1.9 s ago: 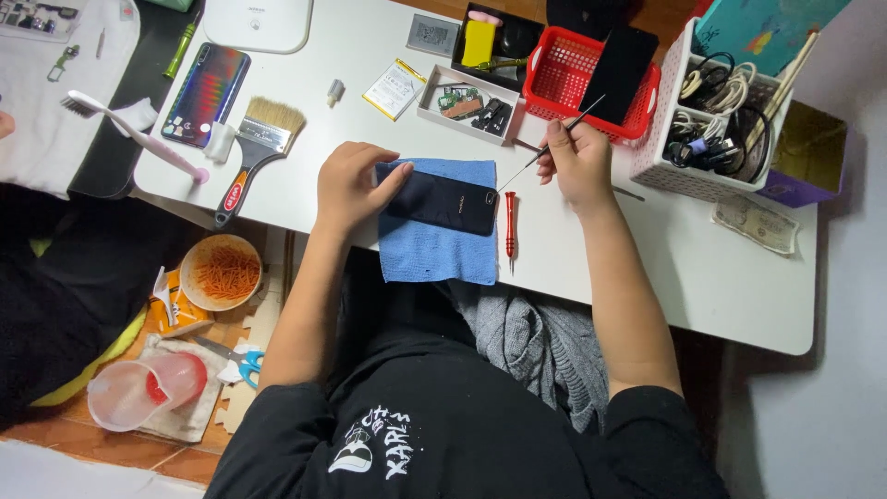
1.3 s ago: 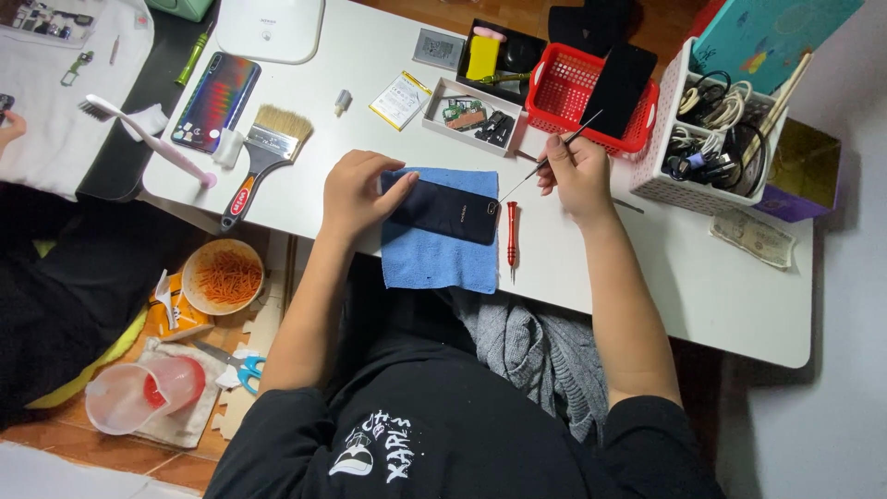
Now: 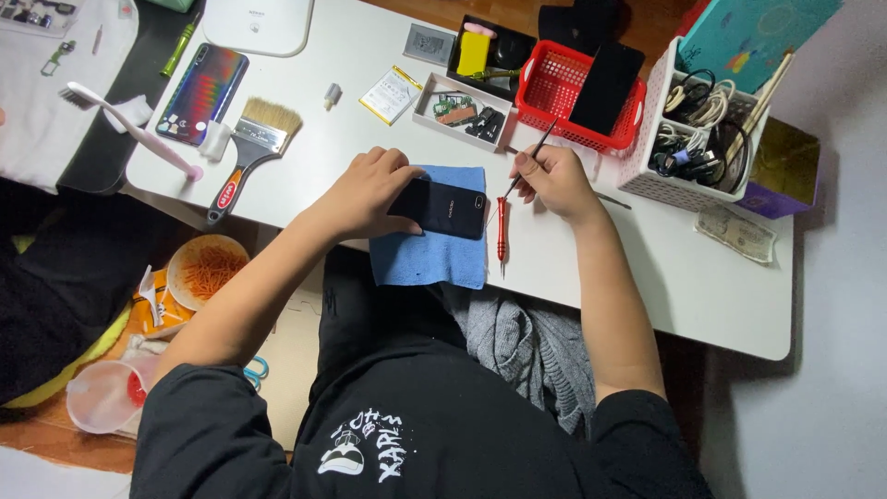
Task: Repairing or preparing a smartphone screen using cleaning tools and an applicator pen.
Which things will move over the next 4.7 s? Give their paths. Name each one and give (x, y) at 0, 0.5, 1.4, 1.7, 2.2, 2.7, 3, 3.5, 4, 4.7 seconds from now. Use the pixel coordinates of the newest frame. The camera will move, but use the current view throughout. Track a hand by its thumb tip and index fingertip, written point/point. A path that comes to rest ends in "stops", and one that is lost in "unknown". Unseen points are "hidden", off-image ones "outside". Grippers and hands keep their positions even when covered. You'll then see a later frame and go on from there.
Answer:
black phone back cover: (435, 208) (431, 218) (411, 190) (349, 152) (377, 168) (382, 173) (419, 181) (422, 193) stops
thin metal applicator tool: (529, 159) (530, 159) (525, 166) (524, 167) (533, 151) (540, 148) (547, 143) (545, 144) (531, 158) (533, 158)
left hand: (415, 233)/(419, 175) (414, 235)/(414, 194) (380, 200)/(373, 198) (312, 189)/(314, 185) (346, 201)/(341, 196) (364, 203)/(357, 199) (407, 199)/(405, 209) (406, 217)/(405, 208) (400, 220)/(373, 157) (400, 220)/(376, 158)
right hand: (515, 153)/(513, 175) (513, 154)/(512, 175) (511, 158)/(512, 178) (511, 156)/(513, 177) (531, 139)/(513, 152) (534, 137)/(521, 142) (546, 131)/(529, 134) (543, 132)/(525, 138) (519, 150)/(511, 155) (529, 141)/(520, 161)

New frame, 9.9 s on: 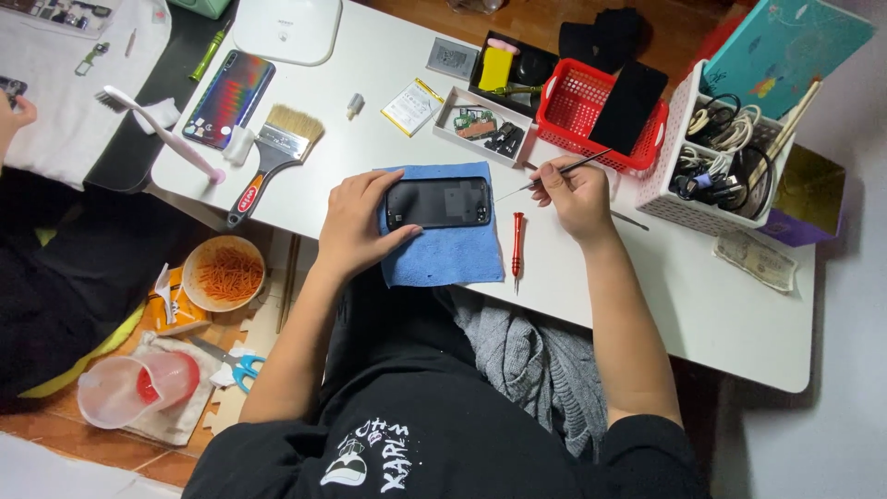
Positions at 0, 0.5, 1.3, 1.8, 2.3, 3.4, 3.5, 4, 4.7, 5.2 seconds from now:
thin metal applicator tool: (552, 176) (553, 177) (552, 177) (551, 178) (552, 177) (549, 177) (548, 177) (547, 176) (558, 171) (580, 163)
right hand: (543, 162)/(534, 178) (543, 163)/(535, 180) (539, 165)/(534, 181) (536, 167)/(534, 182) (538, 165)/(535, 181) (530, 165)/(529, 183) (530, 166)/(529, 183) (529, 166)/(528, 183) (546, 156)/(539, 176) (586, 147)/(565, 164)

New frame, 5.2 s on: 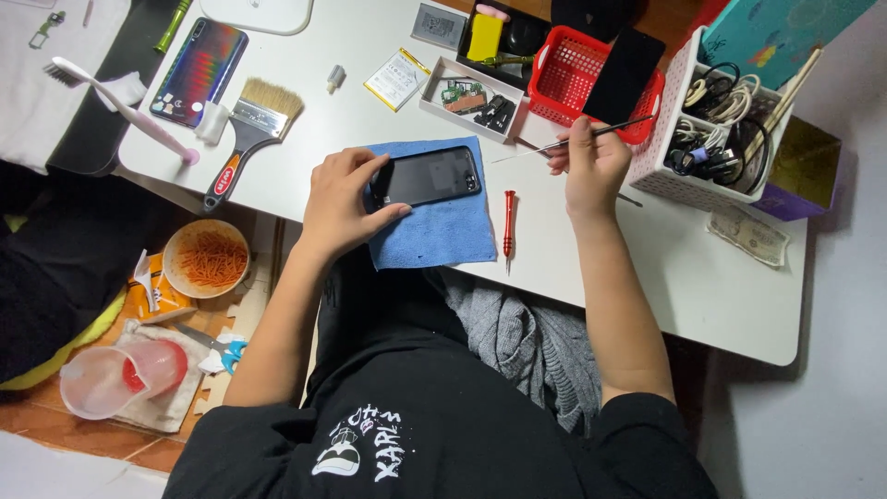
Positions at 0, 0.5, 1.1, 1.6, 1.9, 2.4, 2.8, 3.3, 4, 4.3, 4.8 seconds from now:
thin metal applicator tool: (574, 139) (532, 162) (523, 177) (519, 186) (512, 188) (525, 182) (518, 184) (516, 184) (501, 215) (489, 225) (483, 224)
right hand: (580, 121)/(559, 139) (511, 153)/(503, 157) (502, 172)/(499, 175) (496, 182)/(491, 178) (494, 184)/(493, 189) (499, 175)/(495, 178) (489, 178)/(494, 179) (486, 174)/(489, 181) (476, 185)/(495, 206) (468, 190)/(489, 210) (462, 195)/(481, 210)

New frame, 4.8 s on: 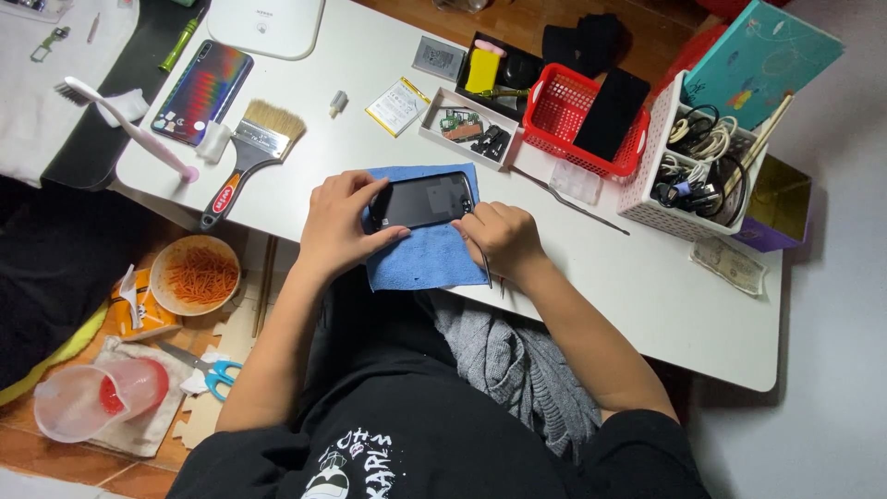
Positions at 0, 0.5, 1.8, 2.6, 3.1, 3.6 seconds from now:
thin metal applicator tool: (478, 249) (478, 251) (484, 248) (485, 249) (498, 244) (507, 216)
right hand: (459, 221)/(476, 236) (458, 219)/(474, 235) (462, 217)/(481, 236) (463, 218)/(483, 237) (471, 209)/(491, 233) (475, 197)/(483, 200)

